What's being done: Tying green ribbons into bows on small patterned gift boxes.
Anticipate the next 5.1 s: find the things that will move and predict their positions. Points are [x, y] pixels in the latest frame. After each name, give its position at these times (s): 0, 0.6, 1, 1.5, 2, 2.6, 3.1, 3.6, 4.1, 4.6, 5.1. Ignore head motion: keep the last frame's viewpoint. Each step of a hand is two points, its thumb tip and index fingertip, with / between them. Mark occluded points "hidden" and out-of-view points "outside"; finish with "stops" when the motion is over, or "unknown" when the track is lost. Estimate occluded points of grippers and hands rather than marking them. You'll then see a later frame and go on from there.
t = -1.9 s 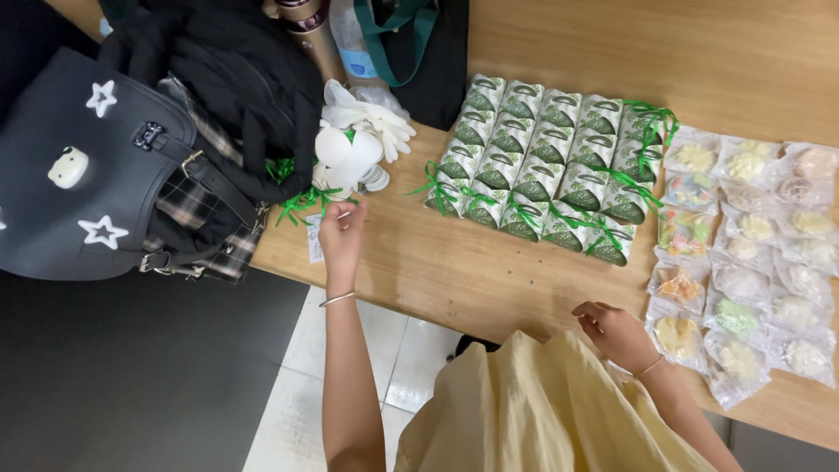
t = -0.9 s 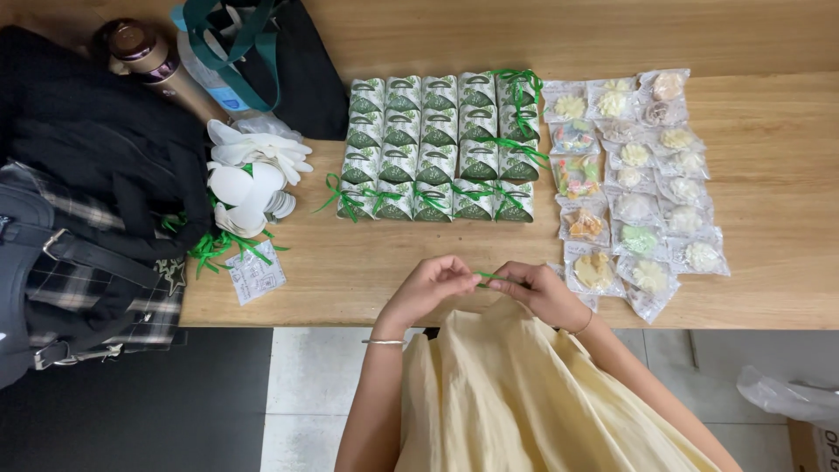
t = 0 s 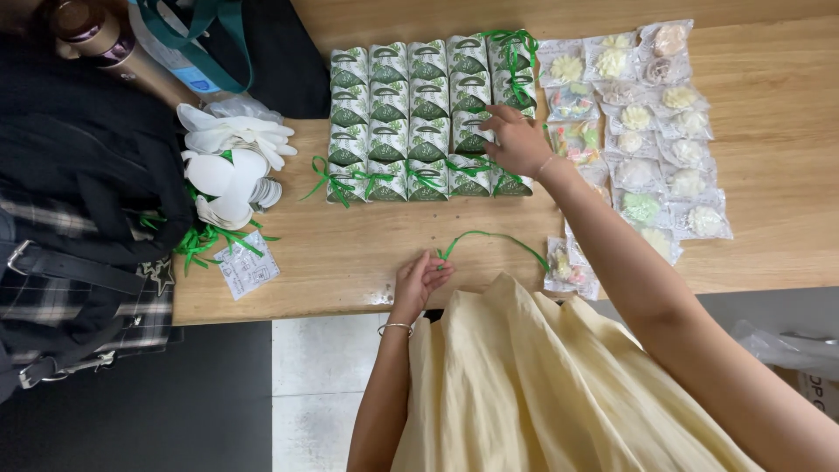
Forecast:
green and white patterned gift box: [472, 132] [481, 138] [480, 243] [490, 216] [496, 216] [502, 220] [497, 226] [498, 228] [500, 228] [501, 227] [496, 220]
green ribbon: [492, 235] [496, 238] [487, 270] [497, 267] [499, 255] [501, 258] [501, 262] [501, 262] [502, 262] [501, 260] [496, 230]
left hand: [424, 252]/[440, 261] [436, 262]/[449, 267] [468, 296]/[475, 288] [491, 274]/[490, 264] [501, 256]/[496, 233] [490, 202]/[490, 193] [497, 221]/[498, 209] [495, 220]/[495, 217] [495, 217]/[497, 212] [497, 222]/[491, 221] [475, 197]/[471, 198]
right hand: [489, 149]/[482, 128] [504, 149]/[500, 121] [491, 221]/[475, 218] [504, 236]/[490, 229] [504, 248]/[494, 251] [509, 235]/[501, 240] [503, 231]/[504, 237] [501, 232]/[502, 235] [502, 232]/[503, 236] [501, 231]/[502, 235] [507, 243]/[502, 244]

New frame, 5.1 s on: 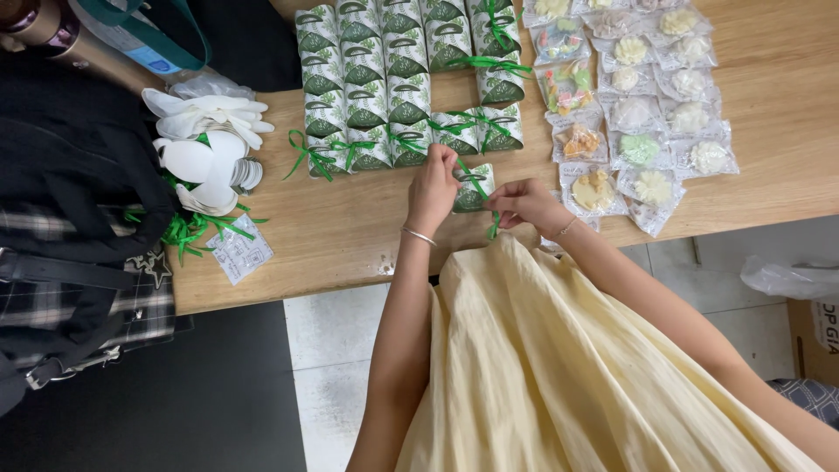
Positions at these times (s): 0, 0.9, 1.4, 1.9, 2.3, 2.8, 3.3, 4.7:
green ribbon: [480, 191] [492, 170] [470, 174] [469, 168] [474, 160] [489, 154] [474, 172] [457, 185]
left hand: [454, 158]/[450, 160] [464, 135]/[470, 131] [449, 171]/[436, 137] [442, 137]/[443, 134] [480, 151]/[478, 138] [482, 172]/[481, 147] [472, 166]/[456, 161] [396, 158]/[387, 155]
right hand: [493, 203]/[488, 205] [510, 185]/[511, 173] [507, 162]/[505, 156] [500, 151]/[499, 138] [484, 166]/[480, 146] [490, 160]/[487, 166] [477, 183]/[468, 154] [495, 219]/[498, 211]

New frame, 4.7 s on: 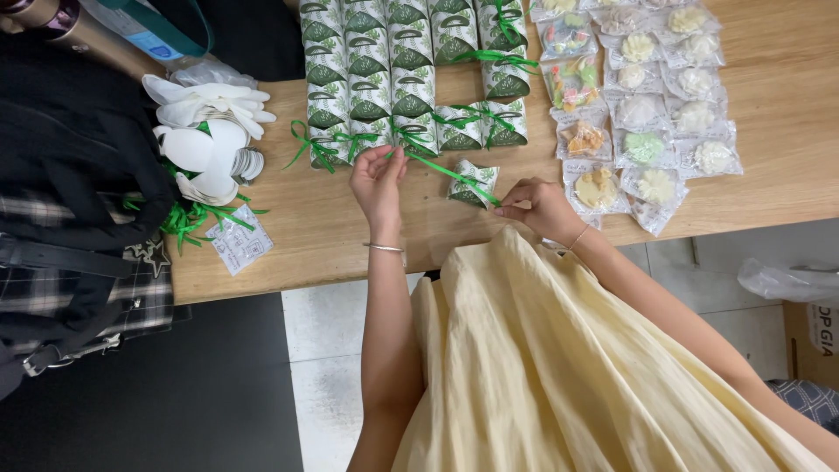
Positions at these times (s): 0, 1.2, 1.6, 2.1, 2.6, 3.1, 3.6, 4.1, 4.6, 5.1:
green and white patterned gift box: [473, 185] [476, 186] [476, 186] [476, 189] [478, 192] [477, 194] [477, 194] [477, 198] [478, 200] [478, 210]
green ribbon: [460, 180] [466, 186] [475, 190] [472, 195] [476, 192] [477, 195] [474, 198] stops
left hand: [400, 151]/[390, 148] [421, 202]/[402, 184] [455, 199]/[454, 202] [469, 185]/[474, 186] [472, 193]/[470, 186] [476, 197]/[463, 191] [476, 201]/[468, 187] [470, 216]/[466, 208] [475, 210]/[470, 208] [475, 210]/[465, 203]
right hand: [498, 215]/[501, 207] [528, 201]/[521, 177] [497, 211]/[504, 203] [486, 195]/[481, 192] [488, 184]/[484, 179] [485, 190]/[489, 183] [478, 200]/[475, 192] [478, 215]/[475, 210] [481, 207]/[480, 185] [487, 205]/[471, 199]

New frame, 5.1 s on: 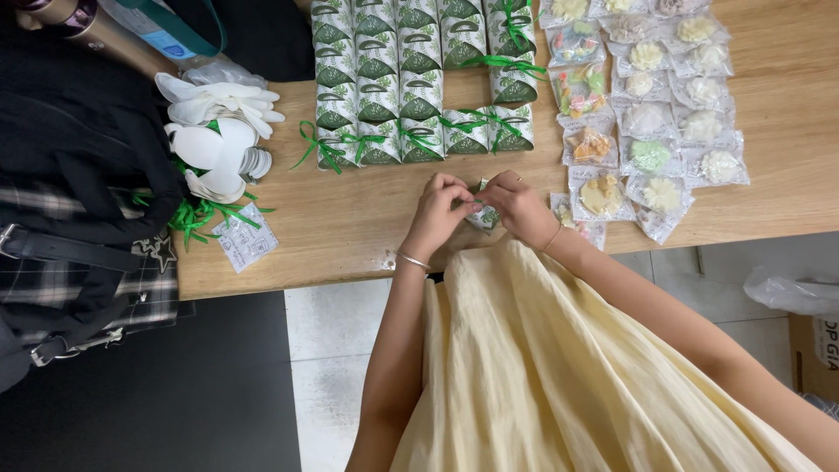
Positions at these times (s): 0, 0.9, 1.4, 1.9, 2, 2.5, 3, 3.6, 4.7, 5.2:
green ribbon: [477, 202] [476, 197] [461, 215] [479, 204] [479, 206] [481, 207] [488, 206] [490, 205] [489, 206] [481, 213]
left hand: [480, 209]/[470, 202] [465, 195]/[464, 196] [461, 200]/[470, 204] [466, 210]/[470, 211] [468, 214]/[471, 214] [462, 211]/[464, 211] [469, 204]/[443, 205] [479, 214]/[476, 213] [469, 217]/[463, 216] [438, 239]/[436, 243]
right hand: [491, 203]/[476, 197] [490, 200]/[490, 195] [477, 208]/[483, 206] [488, 212]/[491, 212] [488, 214]/[490, 213] [493, 215]/[494, 211] [498, 214]/[502, 208] [505, 209]/[507, 203] [514, 207]/[514, 197] [500, 203]/[481, 203]

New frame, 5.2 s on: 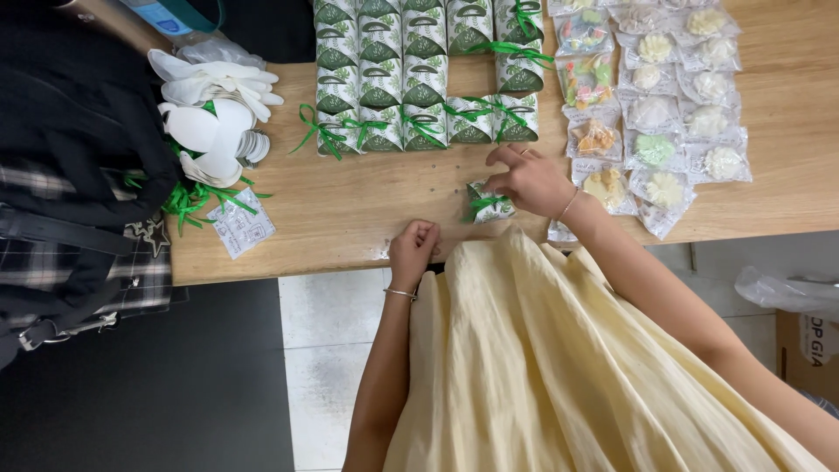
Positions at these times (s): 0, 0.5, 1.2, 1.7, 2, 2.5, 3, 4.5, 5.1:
green and white patterned gift box: [490, 202] [490, 121] [478, 77] [484, 80] stops
green and white patterned gift box: [471, 29] [471, 29] [471, 29] [471, 29] [470, 18] outside [483, 198] [482, 174] [482, 174]
green ribbon: [485, 202] [506, 102] [475, 53] [483, 60] stops
green ribbon: hidden hidden hidden hidden hidden hidden hidden [255, 205] [424, 216]
left hand: [440, 228]/[438, 232] [436, 225]/[434, 230] [437, 227]/[433, 233] [438, 227]/[433, 231] [438, 228]/[433, 231] [433, 233]/[428, 237] [338, 204]/[348, 208] [331, 221]/[336, 210] [501, 254]/[506, 238]
right hand: [506, 192]/[487, 191] [512, 103]/[511, 99] [483, 59]/[477, 52] [501, 10]/outside [475, 12]/[476, 0] outside [485, 170]/[501, 167] [485, 211]/[480, 206] [505, 253]/[482, 227]

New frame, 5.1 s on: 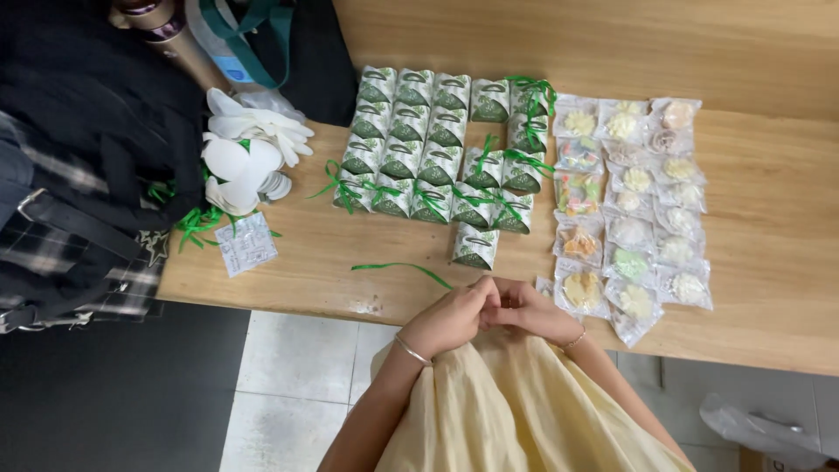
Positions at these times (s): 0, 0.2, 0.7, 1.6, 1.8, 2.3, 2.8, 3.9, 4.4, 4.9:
green and white patterned gift box: [476, 246] [476, 246] [485, 250] [491, 255] [495, 246] stops
green ribbon: [419, 269] [429, 278] [475, 305] [472, 303] [474, 299] [496, 235] [503, 226] [507, 214] [511, 234] [509, 215]
left hand: [483, 314]/[489, 300] [486, 315]/[492, 307] [463, 262]/[461, 253] [498, 240]/[491, 228] [492, 220]/[483, 210] [502, 162]/[493, 154] [520, 156]/[509, 143] [539, 174]/[528, 156] [516, 213]/[515, 205] [509, 217]/[499, 216]
right hand: [486, 315]/[469, 289] [485, 326]/[479, 323] [514, 278]/[504, 282] [495, 258]/[488, 258] [497, 257]/[488, 261] [535, 249]/[520, 244] [548, 226]/[530, 208] [508, 210]/[509, 220] [523, 203]/[512, 218] [521, 238]/[526, 195]

